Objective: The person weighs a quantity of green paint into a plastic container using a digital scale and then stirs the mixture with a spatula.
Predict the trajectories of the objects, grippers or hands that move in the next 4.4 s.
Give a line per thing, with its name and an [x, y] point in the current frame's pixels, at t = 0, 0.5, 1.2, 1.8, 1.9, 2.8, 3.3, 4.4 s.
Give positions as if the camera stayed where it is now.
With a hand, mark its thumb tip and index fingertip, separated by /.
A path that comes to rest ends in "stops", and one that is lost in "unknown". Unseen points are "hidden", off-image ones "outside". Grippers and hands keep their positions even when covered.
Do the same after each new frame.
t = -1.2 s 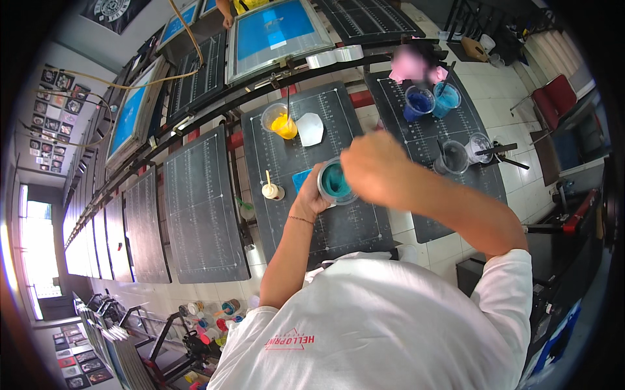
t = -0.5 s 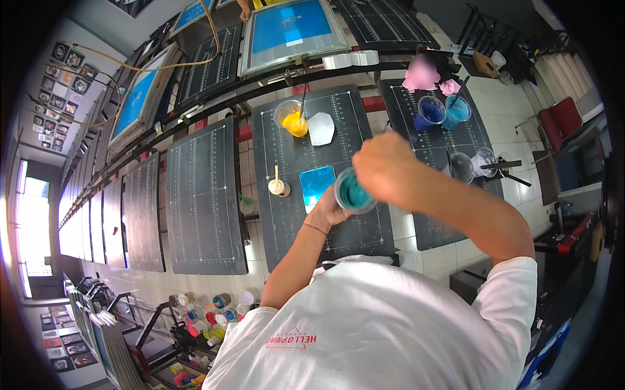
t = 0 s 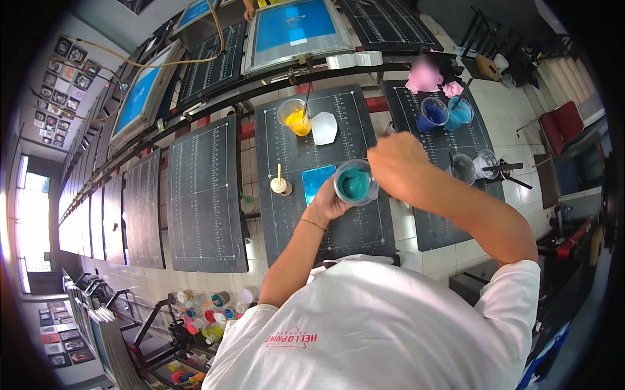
clear plastic cup of teal-green paint: [355, 183] [355, 186] [353, 194] [358, 194] [356, 198] [366, 188] [364, 192] [356, 176]
dark metal spatula: [367, 171] [368, 170] [369, 169] hidden hidden [376, 157] [374, 160] [379, 150]
right hand: [385, 186]/[386, 183] [382, 186]/[384, 183] [365, 161]/[375, 161] [363, 151]/[378, 180] [358, 158]/[378, 187] [379, 141]/[389, 173] [382, 142]/[389, 176] [384, 203]/[404, 161]

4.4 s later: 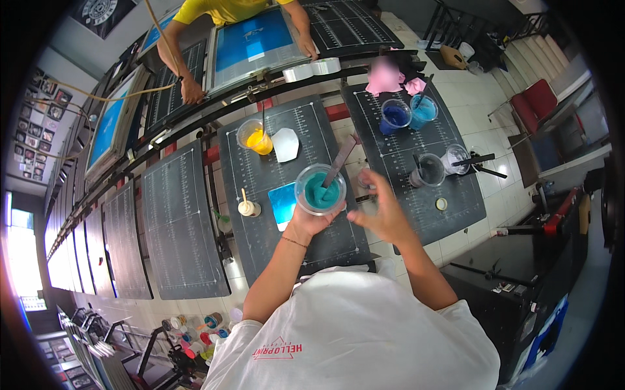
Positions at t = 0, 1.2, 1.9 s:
clear plastic cup of teal-green paint: [320, 190] [393, 149] [397, 151]
dark metal spatula: [339, 162] [413, 155] [420, 156]
left hand: [311, 182]/[330, 180] [284, 202]/[294, 205] [276, 154]/[254, 154]
right hand: [349, 216]/[366, 170] [377, 155]/[394, 153] [377, 189]/[401, 175]

